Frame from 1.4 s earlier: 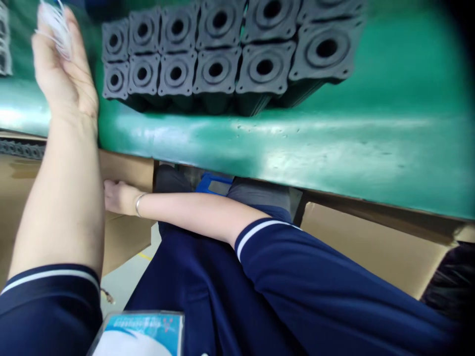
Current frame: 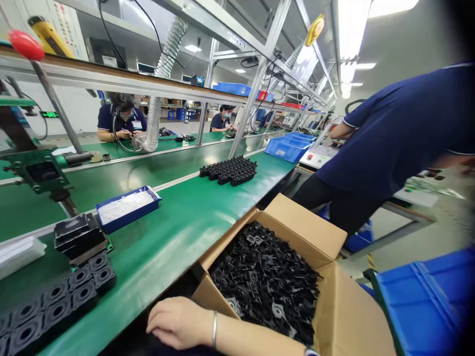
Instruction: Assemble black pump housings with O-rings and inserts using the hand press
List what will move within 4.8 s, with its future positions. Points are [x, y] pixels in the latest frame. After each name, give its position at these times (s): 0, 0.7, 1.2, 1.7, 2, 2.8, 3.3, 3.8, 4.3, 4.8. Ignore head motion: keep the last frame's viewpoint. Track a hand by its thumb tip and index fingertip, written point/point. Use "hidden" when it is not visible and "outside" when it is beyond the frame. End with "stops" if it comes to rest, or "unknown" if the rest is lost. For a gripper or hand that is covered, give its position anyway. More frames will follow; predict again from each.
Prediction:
right hand: [150, 341]/[147, 336] [73, 314]/[60, 323] [16, 335]/[36, 337] outside outside outside outside outside outside outside

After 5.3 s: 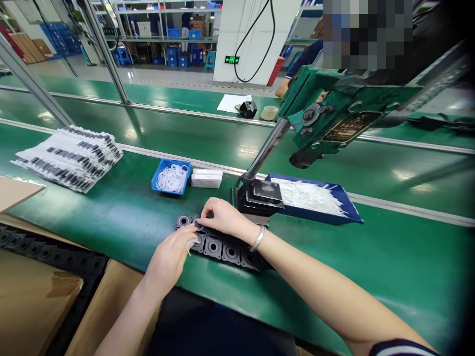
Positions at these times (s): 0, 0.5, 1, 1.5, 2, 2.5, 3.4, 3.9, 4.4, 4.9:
bunch of white O-rings: hidden hidden hidden [204, 241] [209, 252] [198, 246] [214, 248] [224, 249] [231, 249] [206, 237]
left hand: [189, 243]/[198, 239] [194, 243]/[205, 239] [195, 243]/[205, 240] [214, 239]/[210, 229] [219, 250]/[220, 243] [204, 242]/[208, 241] [209, 248]/[222, 247] [234, 248]/[228, 236] [242, 248]/[239, 242] [215, 236]/[218, 230]
right hand: [199, 220]/[203, 222] [207, 217]/[198, 215] [215, 226]/[204, 220] [216, 239]/[219, 242] [222, 241]/[225, 246] [222, 222]/[226, 228] [241, 231]/[226, 221] [238, 245]/[240, 250] [250, 244]/[243, 245] [244, 229]/[242, 234]

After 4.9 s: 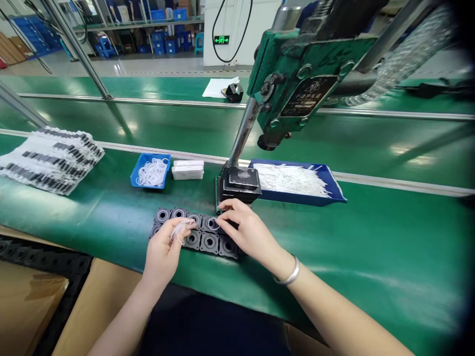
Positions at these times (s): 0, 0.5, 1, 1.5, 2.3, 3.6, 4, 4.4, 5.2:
bunch of white O-rings: [179, 230] [190, 233] [201, 235] [202, 235] hidden hidden hidden [208, 248] hidden
left hand: [187, 228]/[192, 222] [201, 244]/[213, 241] [205, 233]/[210, 230] [208, 235]/[215, 230] [222, 241]/[233, 237] [236, 243]/[251, 244] [238, 243]/[252, 244] [216, 245]/[220, 239] [148, 259]/[160, 248]
right hand: [218, 219]/[217, 224] [220, 220]/[210, 215] [223, 230]/[221, 225] [233, 225]/[236, 231] [255, 225]/[243, 220] [250, 217]/[250, 216] [258, 214]/[256, 215] [225, 242]/[226, 247] [160, 228]/[157, 227]

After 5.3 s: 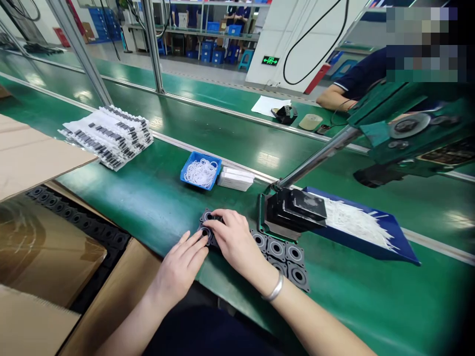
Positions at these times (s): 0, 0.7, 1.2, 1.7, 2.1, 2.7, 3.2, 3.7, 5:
bunch of white O-rings: hidden [205, 254] [207, 262] [214, 266] [220, 270] [229, 277] [229, 271] [239, 279] [245, 269]
white O-ring: hidden hidden [227, 253] [222, 238] stops
white O-ring: hidden hidden hidden hidden hidden hidden [243, 267] [240, 248] [241, 247]
left hand: [199, 257]/[211, 250] [210, 252]/[211, 237] [217, 259]/[216, 251] [212, 264]/[225, 260] [216, 266]/[232, 263] [240, 279]/[237, 266] [238, 270]/[234, 268] [231, 278]/[245, 276] [249, 267]/[248, 263]
right hand: [214, 229]/[206, 225] [214, 270]/[219, 262] [235, 250]/[237, 258] [226, 235]/[229, 237] [243, 246]/[226, 237] [241, 273]/[240, 274] [256, 265]/[256, 272] [248, 243]/[248, 246] [281, 269]/[282, 276]

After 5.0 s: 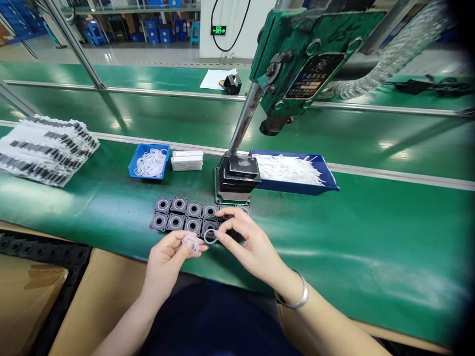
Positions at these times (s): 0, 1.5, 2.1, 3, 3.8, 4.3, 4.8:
bunch of white O-rings: [191, 243] [214, 246] [222, 246] [234, 247] hidden hidden [154, 162]
white O-ring: hidden [220, 243] [225, 231] stops
left hand: [192, 241]/[195, 238] [216, 243]/[217, 236] [224, 256]/[235, 253] [232, 246]/[235, 238] [248, 251]/[255, 247] [250, 253]/[256, 248] [152, 167]/[154, 162]
right hand: [218, 233]/[220, 239] [231, 244]/[233, 248] [239, 231]/[239, 234] [247, 247]/[248, 250] [259, 226]/[259, 225] [276, 246]/[262, 237] [274, 217]/[267, 216]

